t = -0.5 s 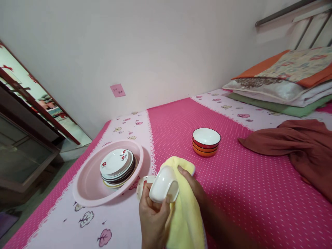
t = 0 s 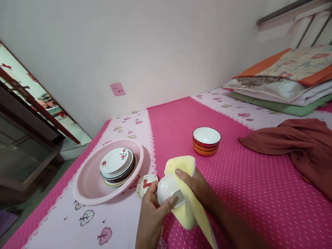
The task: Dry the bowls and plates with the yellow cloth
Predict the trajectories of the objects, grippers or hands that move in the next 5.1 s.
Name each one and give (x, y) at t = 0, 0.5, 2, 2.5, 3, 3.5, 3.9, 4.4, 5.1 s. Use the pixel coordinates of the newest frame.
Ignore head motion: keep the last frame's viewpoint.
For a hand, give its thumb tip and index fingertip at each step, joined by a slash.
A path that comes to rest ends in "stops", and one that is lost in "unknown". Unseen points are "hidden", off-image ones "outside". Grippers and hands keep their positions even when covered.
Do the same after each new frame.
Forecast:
yellow cloth: (187, 192) (172, 184) (190, 199) (186, 199) (180, 199) (163, 191) (174, 187) (170, 188) (168, 192)
pink-rimmed square dish with cat picture: (171, 192) (166, 197) (173, 196) (166, 185) (156, 182) (151, 180) (152, 181) (155, 180) (155, 179)
left hand: (177, 194)/(168, 183) (178, 197)/(174, 182) (164, 182)/(167, 185) (155, 181)/(152, 176) (144, 182)/(143, 172) (143, 184)/(144, 174) (142, 183)/(141, 174) (146, 181)/(145, 174) (146, 181)/(145, 174)
right hand: (176, 168)/(172, 172) (165, 191)/(155, 175) (171, 174)/(171, 181) (174, 165)/(169, 167) (168, 176)/(163, 167) (163, 196)/(151, 183) (171, 184)/(165, 178) (168, 188)/(160, 182) (167, 192)/(160, 192)

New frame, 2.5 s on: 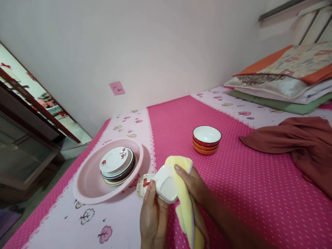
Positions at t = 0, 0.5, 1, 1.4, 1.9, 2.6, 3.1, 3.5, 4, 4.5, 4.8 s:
yellow cloth: (186, 199) (180, 198) (163, 190) (173, 186) (170, 188) (168, 191) (187, 191) (199, 199) (185, 201) (183, 178) (176, 181)
pink-rimmed square dish with cat picture: (166, 184) (156, 181) (151, 179) (152, 180) (155, 179) (155, 178) (164, 178) (176, 179) (161, 180) (167, 187) (165, 186)
left hand: (155, 180)/(152, 175) (144, 181)/(143, 171) (143, 183)/(144, 173) (141, 182)/(141, 173) (146, 181)/(145, 173) (146, 180)/(145, 173) (161, 183)/(163, 176) (181, 191)/(184, 188) (172, 188)/(152, 169) (170, 196)/(159, 169) (177, 198)/(160, 167)
right hand: (174, 164)/(168, 166) (168, 175)/(163, 166) (163, 195)/(151, 183) (171, 183)/(164, 177) (168, 187)/(159, 181) (167, 191)/(159, 191) (178, 166)/(180, 175) (182, 168)/(181, 170) (173, 171)/(171, 173) (175, 174)/(173, 171) (171, 183)/(167, 182)

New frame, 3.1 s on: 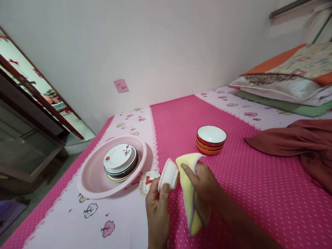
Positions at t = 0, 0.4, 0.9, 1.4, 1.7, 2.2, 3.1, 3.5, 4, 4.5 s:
yellow cloth: (191, 190) (204, 199) (189, 200) (188, 177) (180, 180) (188, 191) (203, 201) (211, 206) (200, 204) (204, 208)
pink-rimmed square dish with cat picture: (169, 176) (180, 177) (165, 178) (171, 185) (169, 184) (172, 185) (169, 183) (168, 182) (163, 185) (166, 185)
left hand: (166, 180)/(168, 174) (185, 189)/(189, 187) (177, 186)/(156, 167) (174, 194)/(163, 167) (182, 196)/(164, 165) (190, 207)/(169, 167) (184, 201)/(166, 166) (173, 200)/(159, 166) (153, 197)/(151, 172) (147, 191)/(150, 173)
right hand: (182, 164)/(184, 174) (186, 167)/(185, 168) (177, 170)/(175, 171) (181, 172)/(178, 170) (175, 181)/(171, 180) (175, 182)/(169, 181) unknown

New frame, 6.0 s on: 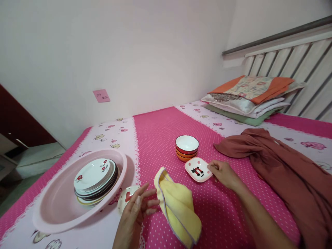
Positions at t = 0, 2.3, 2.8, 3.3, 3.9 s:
yellow cloth: (177, 206) (177, 206) (177, 206) (177, 206) (173, 201)

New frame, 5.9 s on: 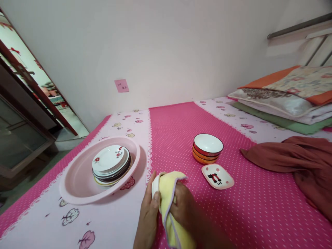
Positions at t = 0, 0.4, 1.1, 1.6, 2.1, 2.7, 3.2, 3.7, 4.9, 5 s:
yellow cloth: (172, 202) (164, 200) (173, 196) (180, 193) (173, 208) (186, 209) (181, 199) (174, 188) (177, 209) (178, 210)
cream square dish with red picture: (156, 187) (153, 184) (165, 197) (158, 194) (162, 194) (158, 194) (162, 188) (158, 194) (164, 198) (164, 200)
left hand: (157, 187)/(155, 174) (151, 185)/(158, 176) (170, 205)/(160, 175) (144, 184)/(151, 176) (165, 193)/(158, 175) (165, 198)/(148, 172) (149, 184)/(153, 178) (164, 192)/(169, 194) (156, 192)/(161, 191) (158, 192)/(163, 194)
right hand: (163, 196)/(155, 184) (161, 203)/(150, 191) unknown

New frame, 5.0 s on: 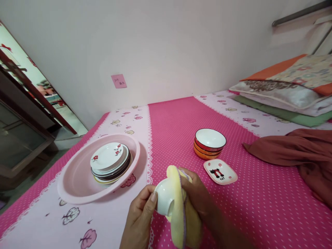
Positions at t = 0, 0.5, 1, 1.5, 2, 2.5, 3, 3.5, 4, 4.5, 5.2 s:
yellow cloth: (181, 207) (174, 204) (175, 206) (183, 208) (170, 209) (170, 192) (167, 203) (174, 197) (172, 196) (185, 201) (170, 206)
cream square dish with red picture: (166, 196) (162, 202) (158, 185) (162, 195) (152, 185) (155, 183) (151, 182) (155, 182) (161, 188) (167, 195) (150, 182)
left hand: (159, 191)/(165, 192) (164, 197)/(170, 201) (145, 188)/(147, 178) (150, 185)/(158, 173) (137, 185)/(146, 169) (150, 187)/(145, 176) (148, 185)/(146, 175) (151, 190)/(152, 179) (171, 195)/(175, 188) (164, 200)/(168, 190) (133, 190)/(136, 171)
right hand: (172, 174)/(177, 181) (168, 191)/(175, 193) (176, 171)/(170, 178) (173, 171)/(172, 182) (170, 176)/(163, 177) (170, 190)/(162, 187) (170, 194)/(167, 198) (175, 186)/(176, 193) (174, 190)/(171, 192) (182, 168)/(185, 179) (171, 182)/(170, 181)

